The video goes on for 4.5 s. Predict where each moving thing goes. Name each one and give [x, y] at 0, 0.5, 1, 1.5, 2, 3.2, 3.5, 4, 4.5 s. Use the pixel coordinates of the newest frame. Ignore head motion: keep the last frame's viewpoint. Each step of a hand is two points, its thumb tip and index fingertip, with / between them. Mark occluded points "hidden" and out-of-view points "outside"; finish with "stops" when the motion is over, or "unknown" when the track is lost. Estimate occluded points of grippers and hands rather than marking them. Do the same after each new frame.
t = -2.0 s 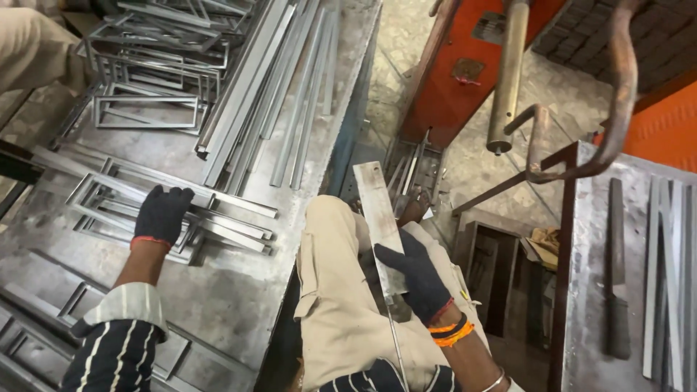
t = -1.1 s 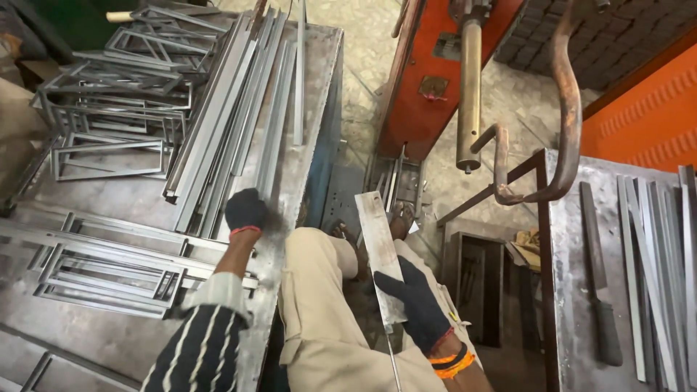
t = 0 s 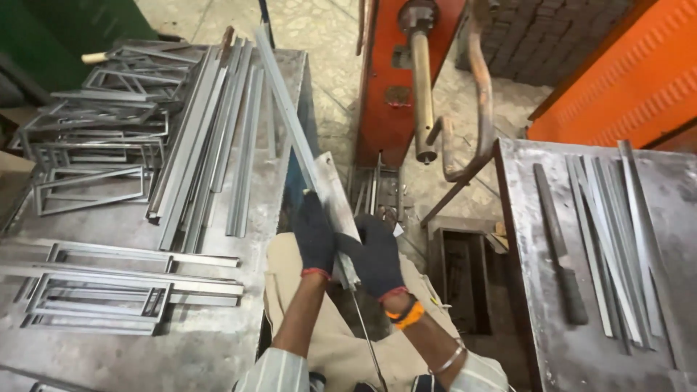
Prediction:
flat metal gauge plate with thin rod: [339, 212] [377, 159] [331, 215] [285, 232] [316, 234] [358, 219] [383, 217] [466, 279] hidden
long galvanized angle strip: [303, 152] [383, 123] [325, 246] [254, 265] [293, 259] [388, 269] [421, 275] [540, 326] [582, 311]
rectangular metal frame with long rail: [98, 296] [98, 296] [98, 296] [98, 296] [107, 293] [321, 211] [354, 216] [440, 244] [472, 231]
left hand: [310, 196]/[324, 207] [361, 262]/[356, 240] [308, 187]/[318, 182] [252, 204]/[274, 209] [141, 278]/[151, 266] [301, 179]/[285, 148] [329, 179]/[318, 156] [405, 269]/[383, 214] [432, 255]/[417, 196]
right hand: [339, 237]/[346, 229] [356, 209]/[361, 187] [336, 250]/[343, 229] [324, 273]/[307, 303] [357, 260]/[337, 299] [381, 279]/[371, 281] [404, 275]/[397, 266] [476, 325]/[450, 355] [499, 319]/[465, 359]

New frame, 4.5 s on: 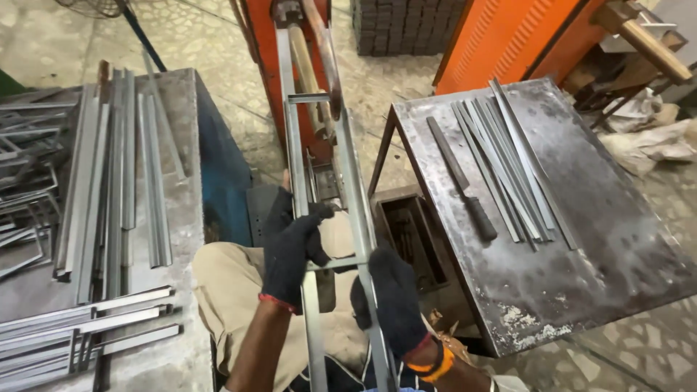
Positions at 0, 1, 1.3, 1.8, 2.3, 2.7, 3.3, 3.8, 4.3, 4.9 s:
flat metal gauge plate with thin rod: hidden hidden hidden hidden hidden hidden hidden [327, 207] [205, 241] [209, 308]
long galvanized angle strip: [356, 207] [342, 145] [343, 127] [341, 96] [333, 123] [327, 202] [318, 217] [273, 230] [88, 289] outside
rectangular metal frame with long rail: [323, 183] [313, 116] [316, 90] [315, 58] [302, 88] [301, 183] [291, 202] [237, 206] [69, 279] outside
left hand: [312, 217]/[289, 170] [307, 189]/[301, 165] [309, 163]/[318, 160] [307, 114]/[308, 107] [302, 134]/[305, 128] [292, 230]/[297, 218] [288, 235]/[289, 225] [272, 234]/[265, 198] [175, 268]/[172, 264] outside
right hand: [380, 253]/[364, 297] [370, 219]/[354, 257] [365, 202]/[354, 221] [356, 145]/[349, 165] [357, 180]/[352, 175] [344, 280]/[333, 259] [344, 296]/[350, 267] [300, 248]/[294, 240] [219, 271]/[240, 270] [214, 320]/[249, 323]

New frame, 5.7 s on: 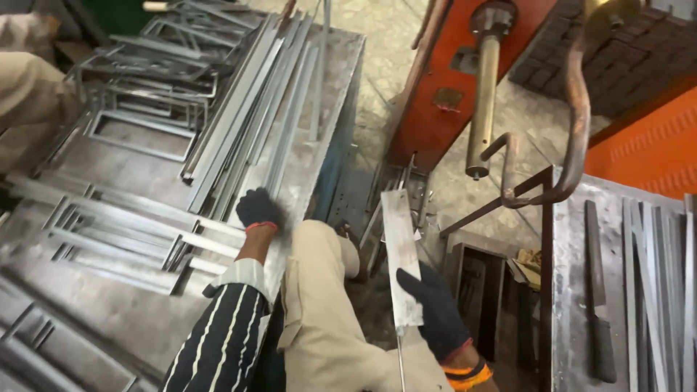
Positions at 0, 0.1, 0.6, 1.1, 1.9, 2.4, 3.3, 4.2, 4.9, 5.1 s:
flat metal gauge plate with thin rod: [401, 257] [399, 259] [388, 264] [376, 216] [367, 214] [307, 240] [347, 231] [423, 235] hidden hidden
long galvanized angle strip: [289, 125] [288, 124] [292, 237] [354, 153] [354, 229] [303, 259] [346, 258] [417, 262] [512, 306] [506, 277]
rectangular metal frame with long rail: [114, 232] [114, 232] [114, 232] [114, 232] [114, 232] [114, 232] [129, 225] [390, 231] [550, 309] [568, 282]
left hand: [266, 197]/[263, 197] [266, 198]/[263, 199] [288, 254]/[303, 247] [359, 218]/[365, 226] [350, 187]/[354, 176] [274, 203]/[291, 211] [178, 182]/[170, 163] [364, 169]/[342, 125] [461, 265]/[455, 204] [466, 244]/[460, 183]
right hand: [402, 271]/[395, 262] [399, 274]/[391, 268] [388, 282]/[382, 270] [375, 242]/[390, 245] [368, 245]/[382, 236] [334, 283]/[307, 301] [371, 264]/[347, 277] [441, 306]/[418, 287] [505, 369]/[463, 384] [532, 339]/[469, 318]

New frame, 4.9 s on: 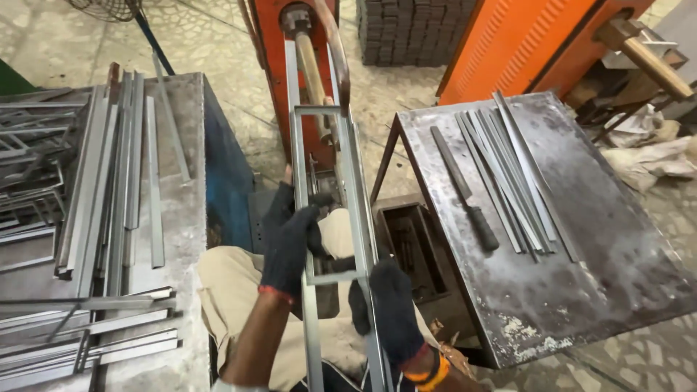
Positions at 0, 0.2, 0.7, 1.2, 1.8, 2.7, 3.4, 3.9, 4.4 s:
flat metal gauge plate with thin rod: hidden hidden hidden hidden hidden hidden hidden [280, 219] [227, 325]
long galvanized angle strip: [360, 218] [358, 201] [360, 199] [360, 162] [356, 117] [350, 215] [348, 209] [263, 221] [136, 324]
rectangular metal frame with long rail: [329, 196] [329, 171] [331, 178] [332, 129] [329, 82] [322, 202] [318, 207] [234, 218] [88, 342]
left hand: [314, 208]/[289, 164] [313, 191]/[289, 148] [315, 209]/[295, 169] [320, 150]/[325, 143] [316, 97]/[322, 94] [307, 214]/[315, 201] [304, 226]/[306, 198] [227, 244]/[211, 208] [103, 351]/[67, 354]
right hand: [378, 267]/[361, 297] [378, 233]/[340, 245] [378, 261]/[352, 252] [374, 195]/[363, 175] [366, 141]/[359, 157] [351, 289]/[347, 261] [345, 298]/[344, 269] [277, 263]/[286, 269] [254, 328]/[284, 323]

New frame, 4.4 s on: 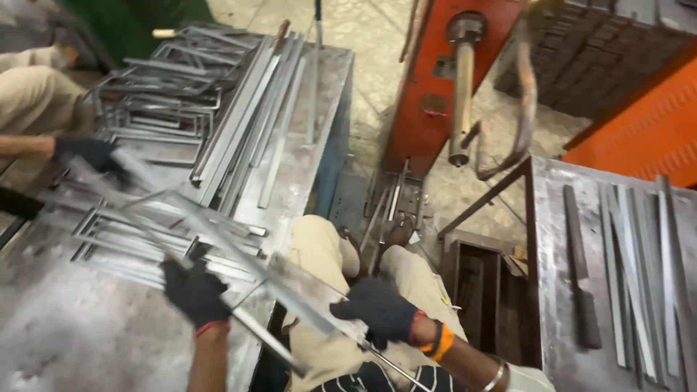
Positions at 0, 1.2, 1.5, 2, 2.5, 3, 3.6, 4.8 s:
flat metal gauge plate with thin rod: [310, 292] [367, 223] [369, 230] [374, 230] [378, 237] [374, 236] [328, 175] [336, 178]
long galvanized angle strip: [234, 250] [89, 286] [89, 286] hidden hidden hidden hidden hidden
rectangular metal frame with long rail: [196, 248] [93, 317] [93, 317] hidden hidden hidden hidden hidden
bunch of long metal strips: [248, 125] [248, 125] [248, 125] [263, 124] [263, 124] [263, 119] [261, 119] [270, 122]
left hand: [201, 260]/[177, 249] [227, 194]/[227, 190] [234, 196]/[208, 175] [280, 180]/[268, 180] [276, 175]/[263, 165] [257, 167]/[242, 156] [251, 147]/[218, 127] [263, 140]/[232, 138]
right hand: [334, 308]/[358, 315] [365, 241]/[366, 235] [368, 248]/[367, 238] [373, 250]/[372, 246] [375, 254]/[374, 251] [371, 254]/[370, 250] [326, 191]/[324, 186] [330, 194]/[331, 193]

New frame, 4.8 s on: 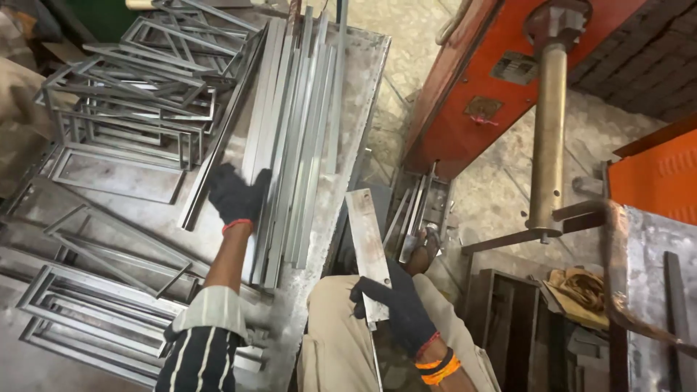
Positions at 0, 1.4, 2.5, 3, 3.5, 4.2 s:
flat metal gauge plate with thin rod: [369, 254] [394, 279] [405, 285] [415, 297] [428, 312] [430, 330]
long galvanized angle strip: hidden hidden [324, 150] [322, 145] [322, 156] [338, 218]
bunch of long metal strips: [278, 147] [289, 146] [299, 140] [303, 133] [303, 150] [300, 170]
left hand: [268, 172]/[228, 166] [258, 191]/[246, 186] [323, 209]/[314, 187] [305, 230]/[299, 223] [307, 252]/[308, 238] [339, 287]/[351, 301]
right hand: [363, 282]/[362, 271] [389, 304]/[387, 297] [400, 313]/[397, 298] [408, 325]/[404, 314] [423, 344]/[416, 332] [428, 364]/[416, 347]

